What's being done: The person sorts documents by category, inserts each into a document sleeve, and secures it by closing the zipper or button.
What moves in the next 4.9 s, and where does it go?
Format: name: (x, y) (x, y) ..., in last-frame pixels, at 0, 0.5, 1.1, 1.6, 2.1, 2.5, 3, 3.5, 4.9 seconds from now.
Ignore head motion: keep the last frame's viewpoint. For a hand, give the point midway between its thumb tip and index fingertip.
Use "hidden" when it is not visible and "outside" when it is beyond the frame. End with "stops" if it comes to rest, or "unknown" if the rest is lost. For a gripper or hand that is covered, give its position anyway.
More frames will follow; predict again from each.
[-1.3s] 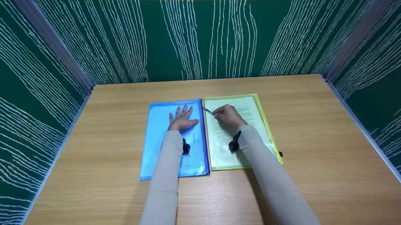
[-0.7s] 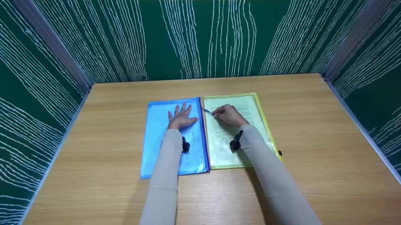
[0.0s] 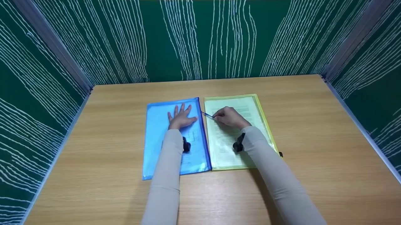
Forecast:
blue zippered document sleeve: (175, 136) (176, 136) (175, 136) (175, 136) (174, 135) (174, 135) (173, 135) (173, 135) (167, 130)
right hand: (222, 118) (224, 123) (225, 126) (227, 130) (230, 134) (230, 137) (231, 140) (233, 143) (239, 149)

